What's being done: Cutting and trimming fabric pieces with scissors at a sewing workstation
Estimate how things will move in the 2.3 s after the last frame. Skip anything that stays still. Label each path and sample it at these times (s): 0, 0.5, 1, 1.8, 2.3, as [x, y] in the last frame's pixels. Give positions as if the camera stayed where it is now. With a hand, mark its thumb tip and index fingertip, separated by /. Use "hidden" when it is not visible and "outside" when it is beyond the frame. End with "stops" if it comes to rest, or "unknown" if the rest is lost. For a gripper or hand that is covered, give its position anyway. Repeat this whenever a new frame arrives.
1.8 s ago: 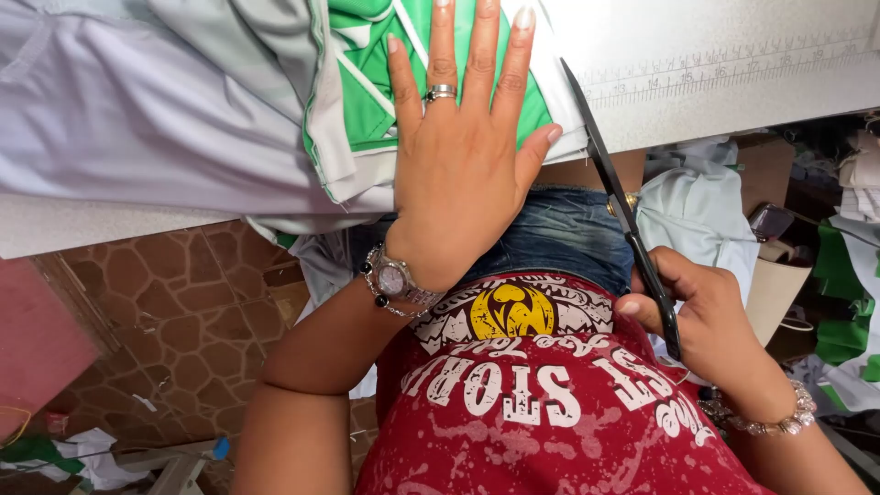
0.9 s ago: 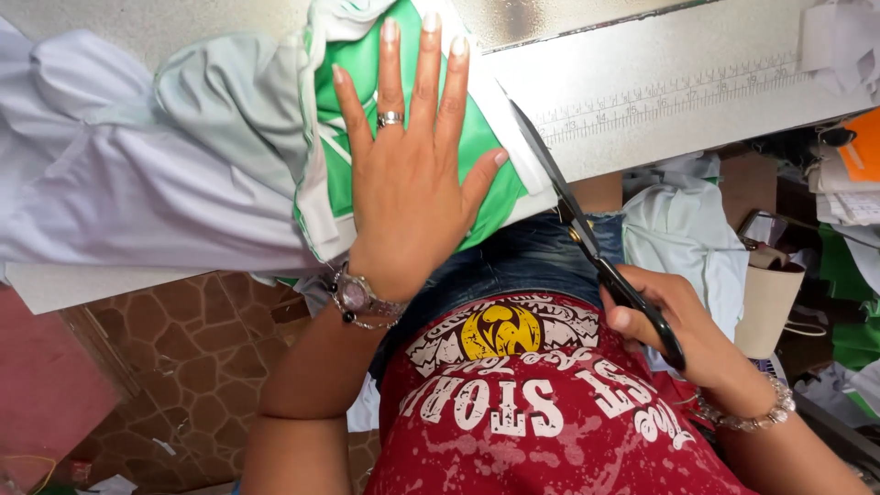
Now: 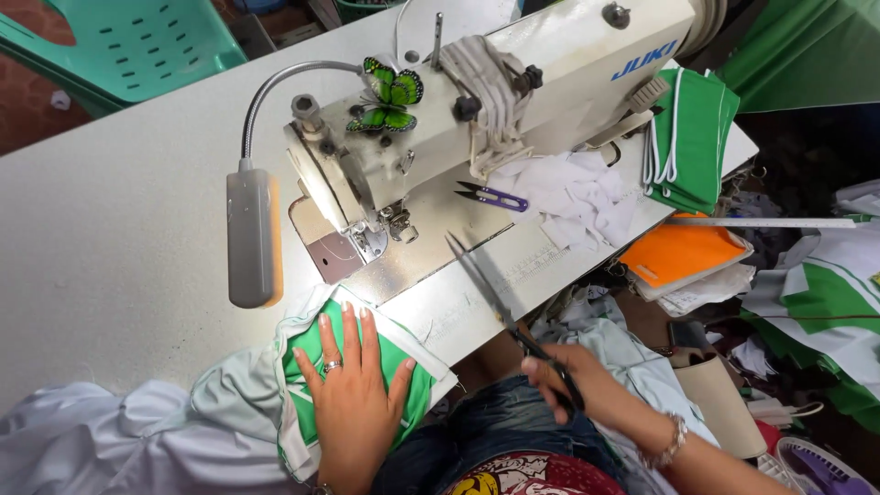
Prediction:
large black tailor scissors: [512, 325] [474, 218] [479, 211] stops
right hand: [521, 364]/[535, 384] [515, 250]/[520, 243] [468, 254]/[468, 234] stops

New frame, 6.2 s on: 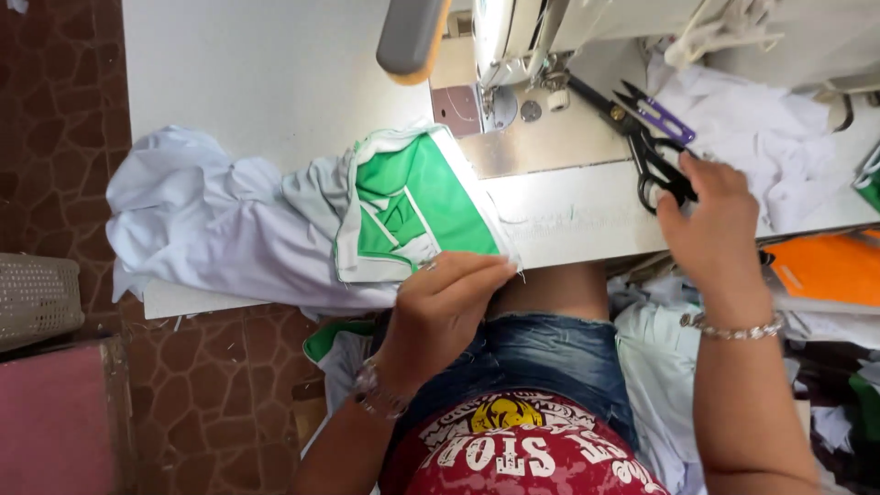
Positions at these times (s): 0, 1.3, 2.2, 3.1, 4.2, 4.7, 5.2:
large black tailor scissors: [633, 133] [602, 345] [538, 295] [544, 303] [541, 297] [535, 292] [532, 287]
left hand: [498, 279]/[507, 268] [486, 241]/[465, 183] [468, 185]/[441, 137] [485, 228]/[455, 169] [486, 231]/[455, 169] [493, 252]/[463, 188] [494, 254]/[464, 190]
right hand: [662, 194]/[676, 158] [645, 395]/[660, 436] [571, 359]/[559, 374] [549, 384]/[570, 375] [552, 362]/[585, 385] [548, 356]/[580, 383] [536, 355]/[571, 377]

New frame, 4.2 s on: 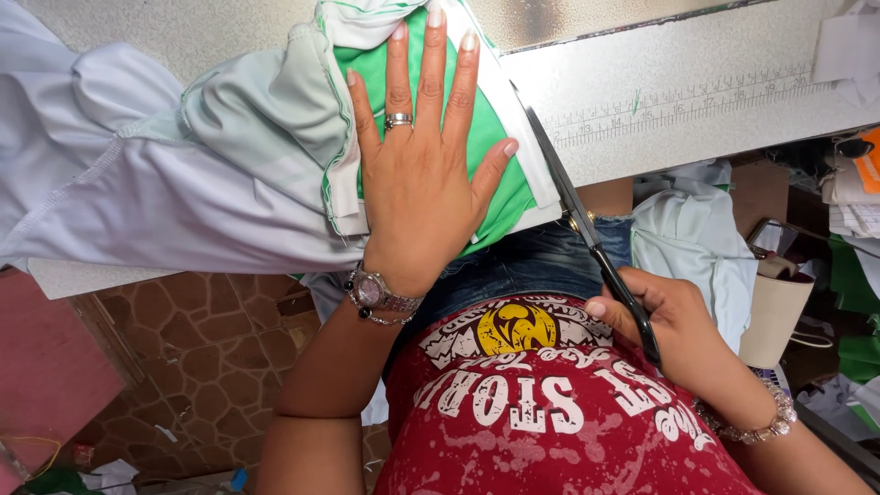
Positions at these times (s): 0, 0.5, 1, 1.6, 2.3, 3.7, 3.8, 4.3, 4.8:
large black tailor scissors: [583, 224] [582, 224] [573, 214] [595, 232] [601, 249] [557, 215] [558, 215] [580, 220] [577, 233]
white shirt with green collar: [261, 158] [266, 168] [265, 167] [186, 170] [213, 167] [203, 177] [204, 176] [181, 175] [198, 163]
left hand: [517, 140]/[471, 38] [528, 172]/[486, 73] [529, 175]/[486, 77] [394, 65]/[448, 28] [468, 83]/[464, 83] [447, 92]/[420, 65] [448, 91]/[419, 65] [356, 138]/[375, 101] [462, 98]/[469, 78]
right hand: [591, 300]/[628, 323] [598, 308]/[623, 322] [573, 293]/[613, 317] [611, 308]/[648, 336] [635, 329]/[649, 347] [566, 292]/[619, 311] [567, 292]/[614, 313] [585, 295]/[638, 319] [579, 305]/[631, 325]

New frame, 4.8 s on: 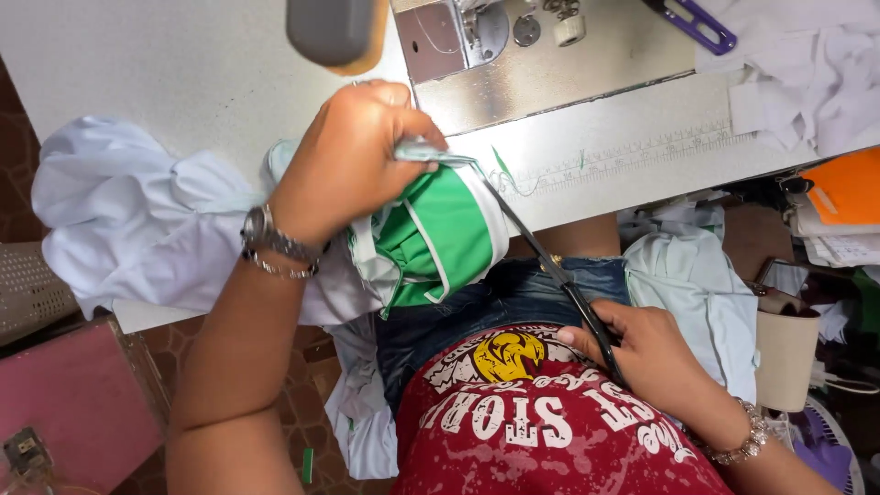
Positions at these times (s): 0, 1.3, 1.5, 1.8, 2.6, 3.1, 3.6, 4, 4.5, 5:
large black tailor scissors: [555, 269] [543, 253] [543, 251] [549, 253] [543, 239] [552, 246] [555, 270] [557, 271] [551, 259] [551, 257]
white shirt with green collar: [247, 220] [265, 216] [265, 217] [268, 214] [270, 218] [247, 219] [269, 228] [253, 227] [258, 225] [263, 225]
left hand: [438, 165]/[441, 151] [480, 210]/[446, 132] [479, 210]/[445, 133] [478, 211]/[446, 134] [483, 233]/[447, 177] [327, 225]/[337, 172] [409, 140]/[398, 128] [449, 114]/[423, 131] [451, 196]/[437, 140] [450, 197]/[438, 140]
right hand: [561, 333]/[612, 351] [556, 323]/[585, 338] [550, 319]/[584, 335] [556, 316]/[601, 336] [555, 301]/[609, 313] [562, 307]/[618, 324] [565, 334]/[616, 352] [568, 336]/[613, 355] [570, 329]/[596, 345] [561, 320]/[606, 338]

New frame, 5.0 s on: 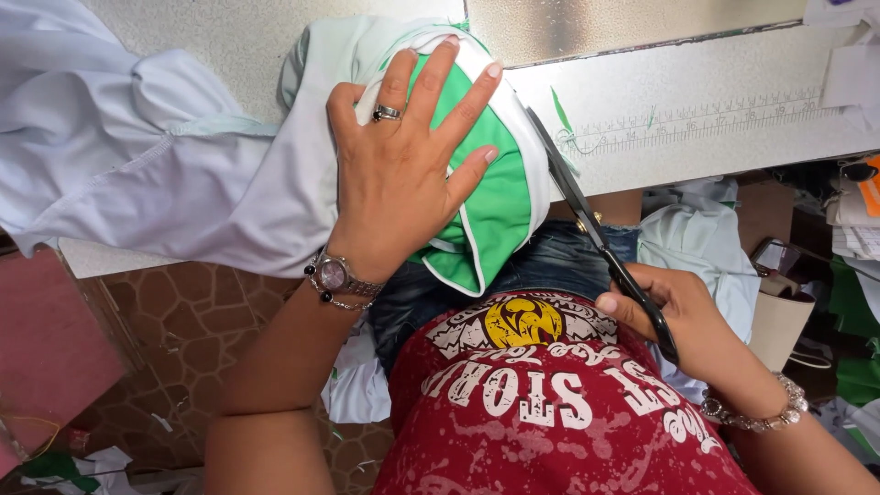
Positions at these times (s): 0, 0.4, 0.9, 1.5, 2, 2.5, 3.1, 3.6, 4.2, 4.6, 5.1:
large black tailor scissors: [590, 226] [593, 225] [580, 211] [575, 204] [585, 209] [582, 233] [579, 234] [581, 231] [593, 233] [577, 215] [590, 222]
white shirt with green collar: [261, 158] [255, 155] [264, 151] [266, 154] [243, 148] [269, 160] [264, 156] [253, 166] [261, 157] [260, 163] [263, 164]
left hand: [494, 145]/[495, 69] [496, 152]/[470, 67] [499, 159]/[471, 89] [501, 173]/[477, 103] [364, 182]/[380, 134] [458, 45]/outside [414, 82]/[425, 96] [474, 42]/[501, 29] [494, 155]/[492, 87] [493, 156]/[484, 91] [497, 164]/[484, 99]
right hand: [595, 296]/[639, 318] [607, 300]/[652, 325] [586, 286]/[633, 307] [579, 278]/[637, 296] [590, 280]/[649, 305] [584, 301]/[631, 329] [582, 300]/[627, 325] [583, 300]/[628, 326] [633, 300]/[643, 330] [595, 287]/[629, 304] [626, 295]/[653, 319]

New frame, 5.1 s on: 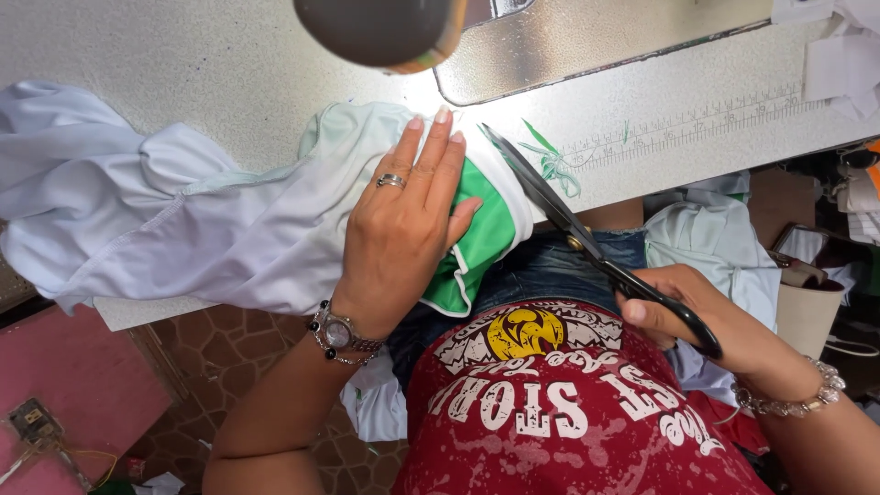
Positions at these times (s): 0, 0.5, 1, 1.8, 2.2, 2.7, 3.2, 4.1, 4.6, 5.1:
large black tailor scissors: [580, 239] [567, 234] [568, 243] [567, 252] [566, 253] [567, 250] [569, 239] [576, 217] stops
white shirt with green collar: [261, 220] [262, 220] [228, 227] [252, 228] [253, 223] [249, 220] [253, 218] [246, 224] [238, 224] [234, 240]
left hand: [481, 193]/[460, 137] [483, 195]/[462, 141] [349, 161]/[382, 125] [463, 95]/[457, 110] [429, 146]/[436, 157] [433, 108]/[446, 130] [453, 173]/[454, 130] [448, 178]/[445, 137] [447, 179]/[444, 138] [353, 154]/[361, 115]
right hand: [620, 311]/[653, 331] [583, 304]/[637, 319] [582, 312]/[636, 332] [579, 319]/[617, 343] [575, 320]/[621, 341] [577, 319]/[615, 342] [595, 313]/[633, 327] [597, 295]/[663, 304] [590, 282]/[659, 297] [587, 281]/[660, 297]

